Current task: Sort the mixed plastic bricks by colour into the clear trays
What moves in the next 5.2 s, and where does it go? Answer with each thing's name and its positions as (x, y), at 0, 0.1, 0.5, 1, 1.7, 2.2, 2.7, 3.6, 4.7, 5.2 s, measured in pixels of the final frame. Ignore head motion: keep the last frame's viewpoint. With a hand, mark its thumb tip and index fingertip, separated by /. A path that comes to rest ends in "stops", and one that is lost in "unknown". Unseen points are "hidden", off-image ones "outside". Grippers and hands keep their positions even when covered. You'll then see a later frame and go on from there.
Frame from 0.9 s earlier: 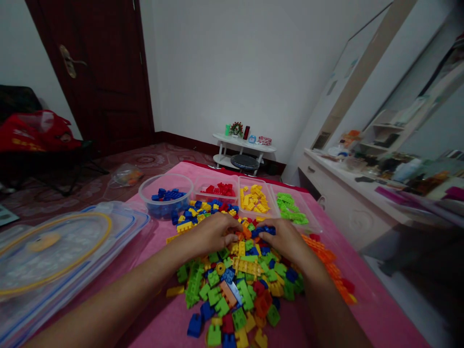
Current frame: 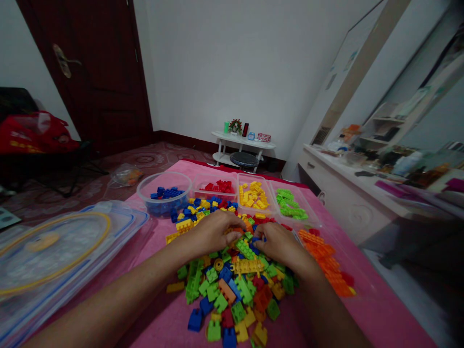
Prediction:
small blue bricks: (255, 242) (259, 230) (260, 227) hidden hidden hidden hidden hidden hidden hidden
bunch of yellow bricks: hidden hidden hidden hidden hidden hidden hidden hidden (243, 225) (254, 196)
left hand: (239, 234)/(247, 231) (241, 235)/(249, 230) (251, 226)/(251, 223) unknown
right hand: (258, 241)/(257, 241) (260, 235)/(259, 236) (250, 235)/(244, 217) (246, 226)/(242, 205) (243, 227)/(235, 219) (243, 227)/(233, 226) (248, 225)/(238, 225) (245, 227)/(234, 227) (240, 231)/(237, 211) (251, 193)/(257, 178)

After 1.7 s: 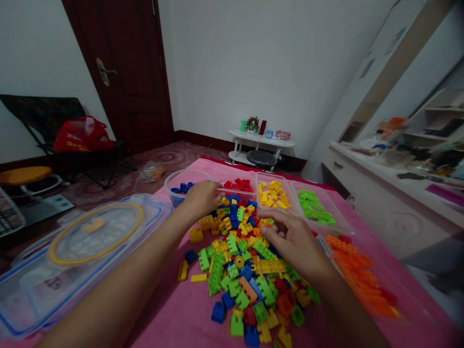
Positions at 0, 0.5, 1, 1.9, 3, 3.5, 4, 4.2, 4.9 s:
bunch of yellow bricks: hidden hidden hidden hidden (266, 225) (276, 196) hidden hidden hidden
bunch of small yellow bricks: hidden hidden hidden hidden hidden hidden hidden (215, 241) (264, 213)
left hand: (223, 194)/(223, 190) (240, 212)/(237, 208) (208, 220)/(206, 208) (227, 207)/(227, 198) (268, 218)/(262, 208) (238, 184)/(241, 184) (234, 179)/(236, 179) (234, 181)/(238, 181) (267, 221)/(268, 212)
right hand: (266, 227)/(257, 218) (267, 227)/(256, 225) (274, 225)/(262, 224) (269, 227)/(258, 226) (263, 231)/(258, 211) (273, 192)/(279, 178) (201, 249)/(191, 244) (225, 239)/(213, 236) (263, 220)/(261, 212)

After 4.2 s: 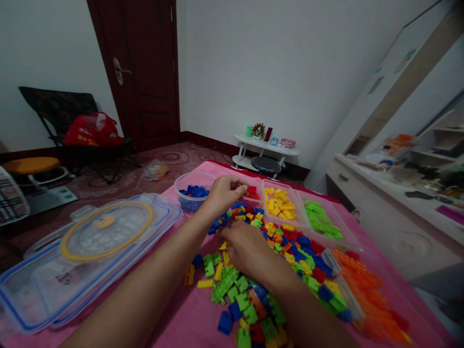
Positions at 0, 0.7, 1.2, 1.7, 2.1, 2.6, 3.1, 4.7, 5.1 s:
bunch of small yellow bricks: (224, 247) (274, 223) (277, 234) (293, 215) hidden hidden hidden hidden hidden
bunch of red bricks: hidden hidden hidden hidden hidden (244, 231) hidden (246, 184) hidden
left hand: (247, 188)/(249, 189) (278, 231)/(278, 222) (275, 224)/(274, 219) (243, 220)/(246, 221) (242, 238)/(250, 225) (242, 245)/(247, 230) (245, 244)/(251, 238) (252, 179)/(254, 179) (253, 217)/(254, 213)
right hand: (234, 246)/(221, 242) (274, 230)/(271, 221) (287, 242)/(288, 246) (288, 220)/(287, 210) (266, 241)/(260, 234) (266, 243)/(259, 235) (266, 242)/(258, 234) (299, 213)/(294, 206) (288, 219)/(281, 216)

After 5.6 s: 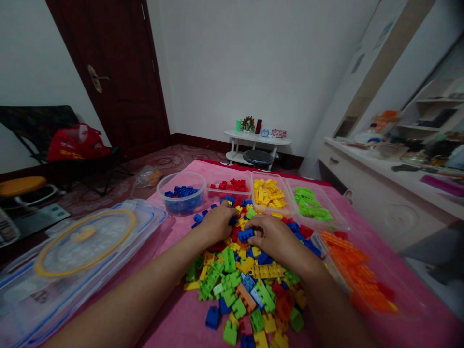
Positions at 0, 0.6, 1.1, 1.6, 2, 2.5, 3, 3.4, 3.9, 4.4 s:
long yellow brick: (268, 272) (268, 272) (268, 272) (268, 272) (268, 272) (268, 272) (259, 243) (253, 223) (265, 232) hidden
studded yellow brick: hidden hidden hidden hidden hidden (267, 231) (273, 213) (263, 220) (275, 221) hidden
blue brick: (246, 234) (248, 206) (205, 175) hidden hidden hidden hidden hidden hidden hidden
left hand: (229, 226)/(239, 219) (243, 198)/(251, 212) (213, 174)/(212, 176) (204, 196)/(199, 199) (209, 208)/(205, 205) (239, 241)/(245, 234) (270, 281)/(268, 271) (253, 216)/(254, 225) (256, 210)/(254, 210) (250, 224)/(257, 208)
right hand: (252, 239)/(244, 233) (255, 211)/(251, 202) (259, 207)/(253, 207) (254, 212)/(247, 214) (262, 210)/(256, 210) (275, 233)/(265, 229) (273, 220)/(277, 216) (266, 211)/(266, 211) (276, 237)/(273, 239) (277, 210)/(276, 198)

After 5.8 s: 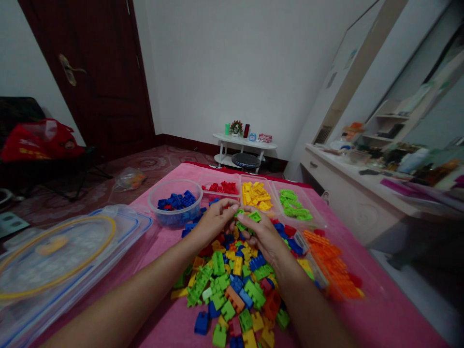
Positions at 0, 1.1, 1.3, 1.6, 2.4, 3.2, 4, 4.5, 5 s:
clear tray of orange bricks: (330, 262) (330, 262) (330, 262) (330, 262) (330, 262) (330, 262) (310, 252) (320, 265) (320, 265)
long pale orange brick: (234, 299) (234, 299) (232, 296) (224, 290) hidden hidden hidden hidden hidden
left hand: (240, 205)/(241, 207) outside outside (282, 329)/(284, 314) (274, 313)/(271, 312) (269, 304)/(269, 308) (278, 300)/(268, 299) (224, 213)/(234, 206) (222, 220)/(226, 215)
right hand: (239, 214)/(239, 210) (300, 273)/(295, 248) (298, 287)/(291, 258) (298, 279)/(302, 251) (263, 236)/(255, 226) (266, 230)/(266, 216) (313, 264)/(310, 253) (253, 229)/(244, 217) (243, 222)/(236, 216)

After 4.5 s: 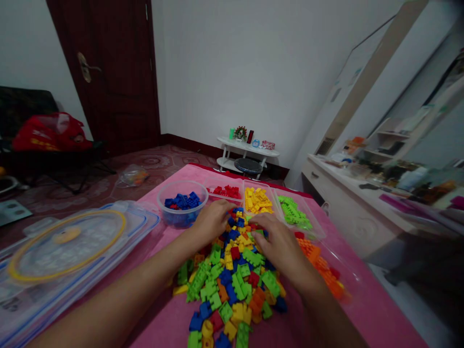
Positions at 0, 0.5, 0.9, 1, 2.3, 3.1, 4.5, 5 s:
bunch of blue bricks: hidden (231, 220) (234, 228) (234, 228) (190, 176) hidden hidden hidden
small red bricks: hidden hidden hidden hidden hidden hidden (237, 222) (231, 210)
left hand: (228, 216)/(238, 211) (226, 223)/(230, 219) (235, 238)/(240, 222) (234, 237)/(240, 222) (208, 177)/(204, 173) (234, 259)/(241, 252) (242, 222)/(243, 219) (231, 214)/(238, 204)
right hand: (257, 234)/(248, 221) (247, 227)/(240, 220) (256, 216)/(251, 214) (254, 218)/(251, 215) (265, 214)/(262, 207) (271, 230)/(266, 227) (248, 230)/(244, 214) (255, 227)/(249, 224)

